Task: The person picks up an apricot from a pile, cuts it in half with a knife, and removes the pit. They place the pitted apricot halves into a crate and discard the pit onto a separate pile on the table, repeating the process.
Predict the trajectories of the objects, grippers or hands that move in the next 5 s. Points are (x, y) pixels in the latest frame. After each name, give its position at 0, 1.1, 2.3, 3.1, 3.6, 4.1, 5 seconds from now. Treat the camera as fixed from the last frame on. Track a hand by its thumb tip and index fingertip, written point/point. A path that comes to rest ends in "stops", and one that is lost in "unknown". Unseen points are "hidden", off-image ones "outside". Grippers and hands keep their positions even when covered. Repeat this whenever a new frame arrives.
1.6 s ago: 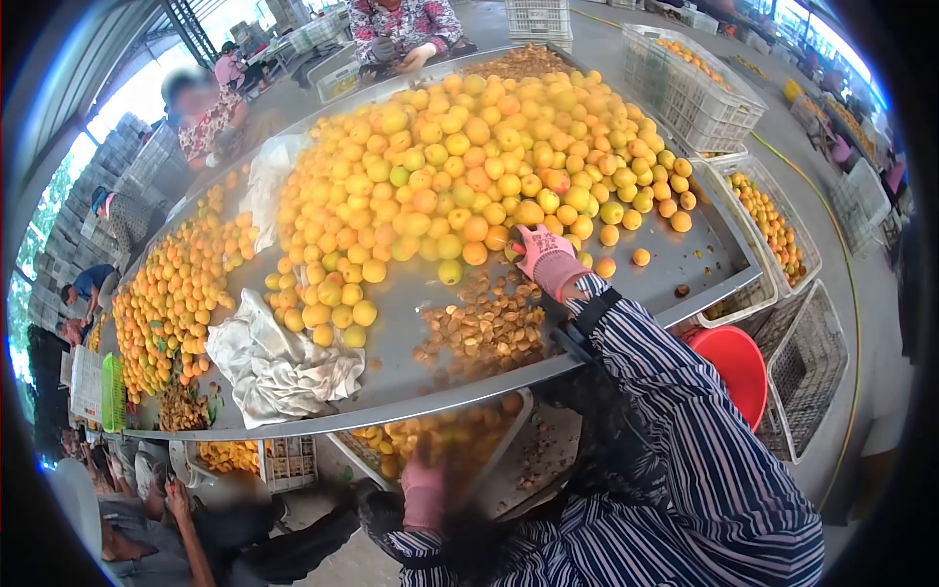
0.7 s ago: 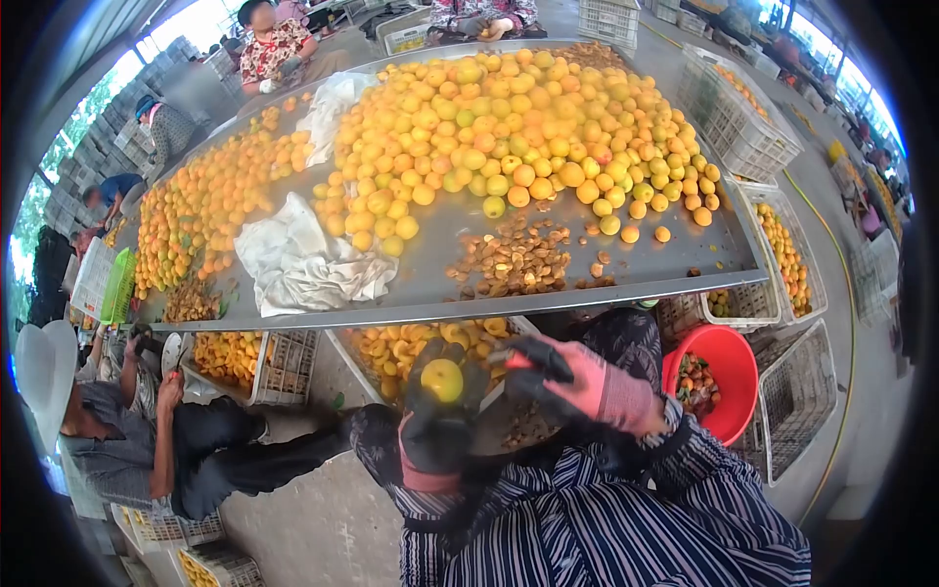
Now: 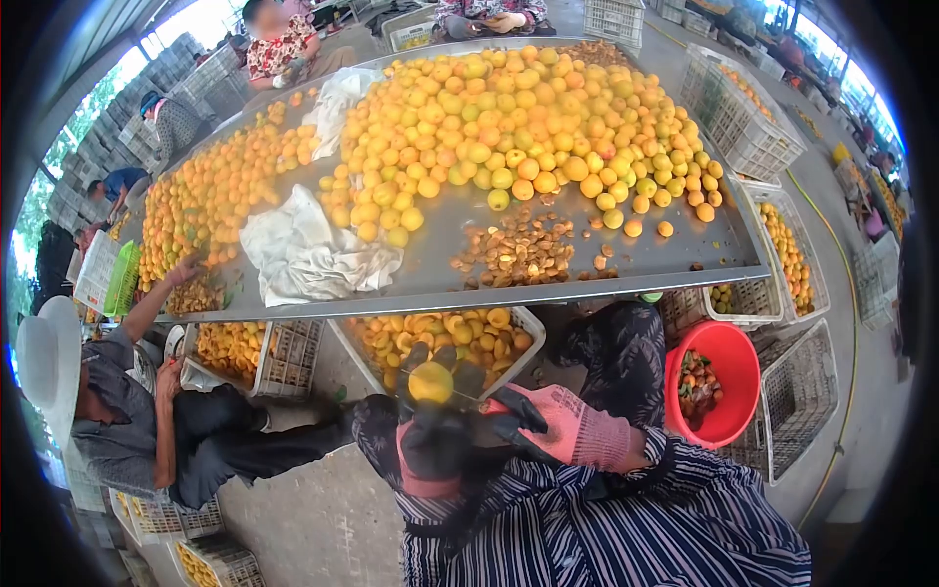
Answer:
red-handled curved knife: (487, 405) (473, 382) (460, 395) (471, 331) (506, 313) (475, 355) (546, 376)
yellow apricot: (430, 383) (436, 356) (423, 374) (475, 377) (505, 379) (479, 402) (457, 394)
left hand: (423, 408)/(423, 369) (405, 352)/(441, 328) (397, 364)/(436, 349) (496, 383)/(490, 361) (507, 388)/(481, 356) (432, 395)/(470, 378) (446, 383)/(464, 361)
right hand: (514, 434)/(485, 396) (493, 411)/(486, 375) (462, 417)/(453, 395) (485, 379)/(496, 338) (527, 335)/(507, 332) (478, 368)/(472, 363) (513, 393)/(502, 357)

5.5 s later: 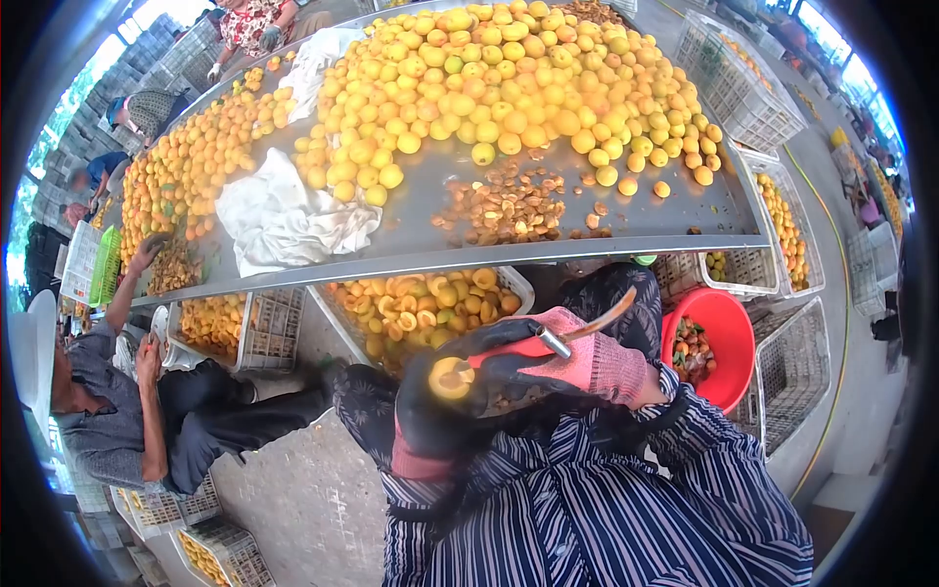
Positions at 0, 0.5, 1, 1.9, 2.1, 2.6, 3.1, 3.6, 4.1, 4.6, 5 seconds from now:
red-handled curved knife: (552, 342) (554, 303) (586, 213) (597, 172) (592, 175) (551, 246) (539, 193) (643, 148) (607, 170) (523, 255) (504, 312)
yellow apricot: (450, 377) (467, 378) (482, 304) (496, 189) (486, 216) (481, 190) (477, 209) (505, 276) hidden hidden hidden
yellow apricot: (606, 175) (606, 175) (606, 175) (606, 175) (606, 175) (606, 175) (606, 175) (606, 175) (573, 182) (497, 306) (454, 341)
left hand: (445, 364)/(451, 344) (486, 373)/(471, 338) (476, 251)/(500, 265) (490, 162)/(504, 162) (472, 185)/(488, 183) (483, 162)/(485, 175) (461, 174)/(480, 186) (519, 246)/(528, 253) (470, 283)/(478, 272) (512, 311)/(499, 280) (457, 352)/(446, 309)
right hand: (511, 377)/(494, 339) (520, 351)/(501, 324) (561, 248)/(526, 244) (560, 172)/(535, 171) (557, 187)/(534, 179) (514, 227)/(504, 189) (524, 205)/(521, 182) (629, 154)/(636, 146) (604, 165)/(597, 182) (525, 275)/(513, 261) (538, 340)/(517, 311)

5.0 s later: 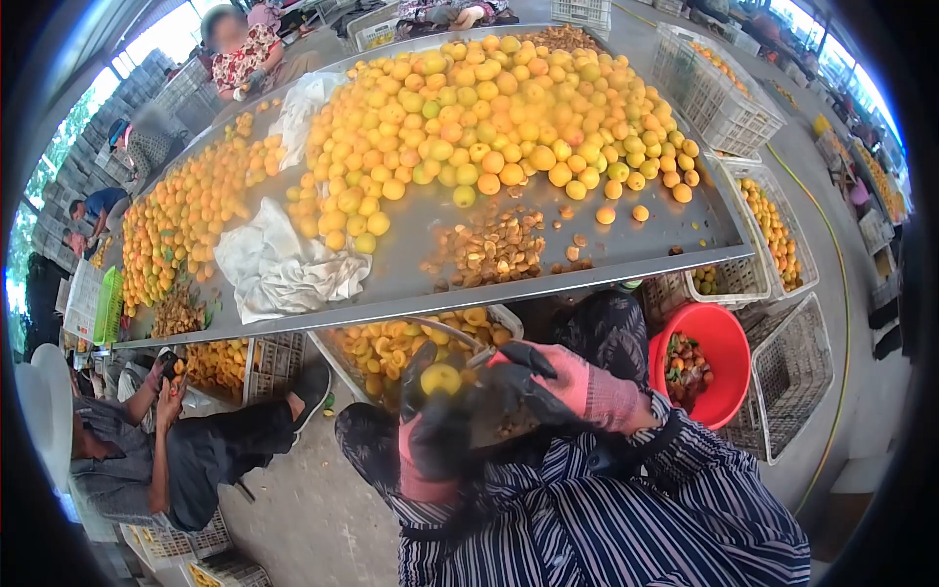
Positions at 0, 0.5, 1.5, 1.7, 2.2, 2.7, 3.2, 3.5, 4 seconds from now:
red-handled curved knife: (481, 354) (466, 387) (465, 400) (458, 405) (458, 403) (453, 388) (454, 389) (445, 392) (464, 381)
yellow apricot: (440, 382) (445, 403) (409, 389) (410, 391) (397, 380) (417, 372) (413, 374) (414, 375) (388, 389)
left hand: (440, 393)/(429, 354) (439, 409)/(447, 375) (396, 406)/(401, 360) (395, 412)/(404, 361) (371, 380)/(401, 349) (391, 371)/(414, 344) (382, 373)/(414, 350) (396, 369)/(416, 353) (360, 383)/(404, 366)
right hand: (514, 377)/(494, 352) (502, 412)/(478, 389) (505, 422)/(473, 396) (490, 433)/(463, 400) (483, 428)/(477, 388) (477, 418)/(476, 379) (475, 418)/(475, 378) (461, 416)/(457, 386) (460, 400)/(451, 383)

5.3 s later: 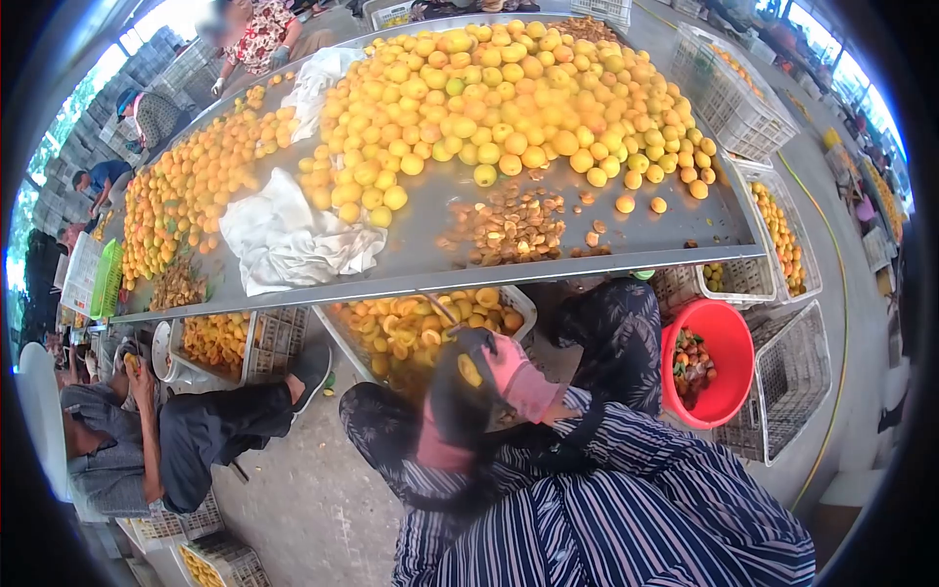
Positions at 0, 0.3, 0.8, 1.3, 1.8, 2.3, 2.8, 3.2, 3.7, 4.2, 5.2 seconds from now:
red-handled curved knife: (455, 326) (477, 308) (538, 364) (571, 321) (588, 226) (511, 161) (464, 192) (497, 261) (484, 352) (555, 284) (502, 376)
yellow apricot: (469, 370) (459, 382) (452, 382) (467, 332) (495, 222) hidden hidden hidden hidden hidden hidden
greenish-yellow apricot: (484, 175) (484, 175) (484, 175) (484, 175) (484, 175) (487, 171) (450, 222) (438, 327) (462, 367) (453, 362) (460, 356)
left hand: (452, 356)/(472, 341) (450, 366)/(465, 355) (447, 362)/(447, 342) (472, 311)/(454, 294) (486, 199)/(490, 204) (487, 320)/(486, 316) (426, 275)/(448, 274) (420, 317)/(434, 291) (445, 368)/(467, 334) (460, 362)/(459, 331) (455, 360)/(469, 322)
right hand: (469, 349)/(471, 326) (486, 336)/(478, 306) (495, 383)/(491, 343) (516, 345)/(502, 312) (556, 222)/(553, 200) (511, 166)/(515, 160) (464, 207)/(461, 190) (511, 289)/(509, 259) (526, 387)/(501, 357) (568, 332)/(572, 297) (535, 406)/(519, 374)

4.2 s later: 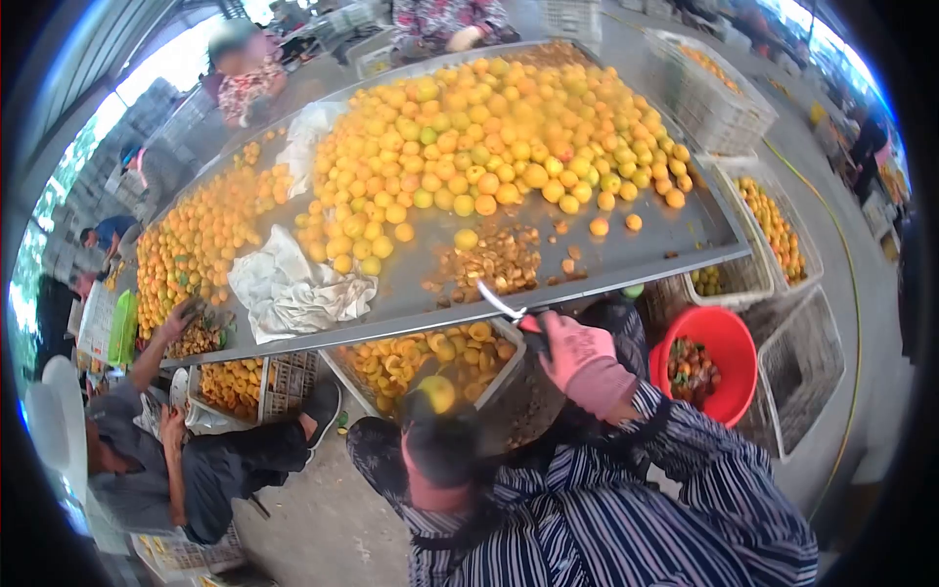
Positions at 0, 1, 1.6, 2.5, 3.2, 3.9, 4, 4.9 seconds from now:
red-handled curved knife: (518, 316) (474, 403) (463, 401) (455, 408) (459, 354) (482, 333) (480, 347) (469, 370)
greenish-yellow apricot: (436, 393) (439, 387) (436, 383) (418, 387) hidden hidden hidden (419, 428)
left hand: (430, 392)/(432, 365) (421, 390)/(436, 357) (405, 384)/(427, 360) (383, 381)/(431, 365) (450, 379)/(457, 364) (487, 389)/(463, 363) (497, 403)/(475, 371) (387, 418)/(425, 406)
right hand: (534, 358)/(536, 326) (505, 428)/(490, 400) (486, 427)/(485, 394) (487, 431)/(469, 395) (467, 383)/(471, 346) (495, 362)/(483, 345) (495, 379)/(485, 364) (473, 397)/(467, 386)

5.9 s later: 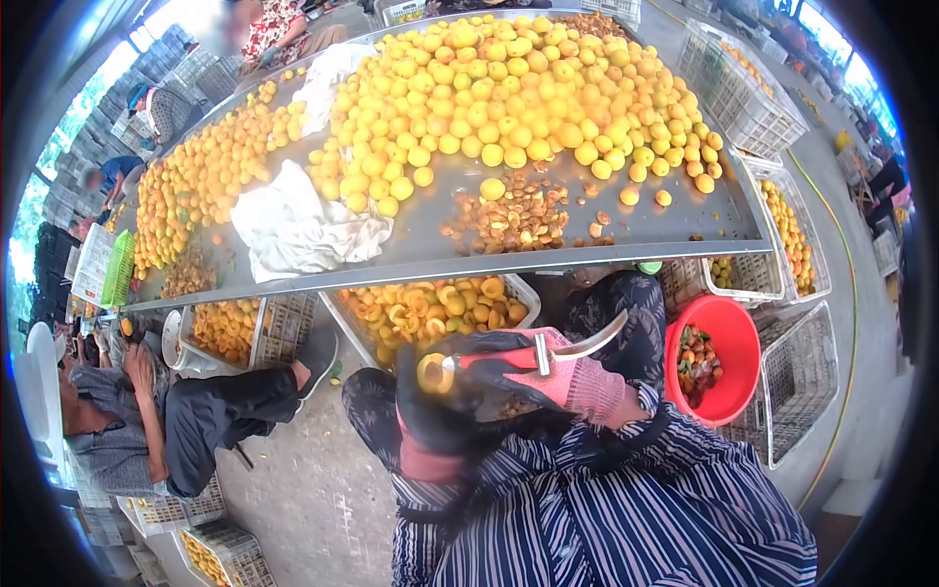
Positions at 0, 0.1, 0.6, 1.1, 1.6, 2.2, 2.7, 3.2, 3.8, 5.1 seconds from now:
red-handled curved knife: (540, 355) (546, 355) (559, 328) (567, 329) (588, 336) (582, 322) (582, 311) (519, 353) (561, 293) (486, 266)
greenish-yellow apricot: (434, 373) (439, 372) (450, 389) (483, 379) (479, 349) (496, 359) (488, 319) (485, 288) (482, 261) hidden
yellow apricot: (491, 188) (491, 188) (491, 188) (491, 188) (491, 188) (491, 188) (491, 188) (491, 188) (491, 188) (450, 317)
left hand: (424, 351)/(460, 338) (439, 357)/(450, 345) (472, 394)/(460, 349) (495, 354)/(517, 345) (489, 332)/(506, 329) (507, 346)/(503, 322) (468, 283)/(523, 295) (467, 297)/(486, 304) (463, 237)/(484, 241) (424, 311)/(448, 292)
right hand: (501, 376)/(483, 336) (504, 381)/(482, 351) (515, 370)/(493, 351) (538, 362)/(519, 353) (539, 357)/(523, 338) (540, 356)/(519, 336) (536, 330)/(514, 307) (510, 361)/(490, 311) (527, 297)/(516, 249) (484, 299)/(480, 260)

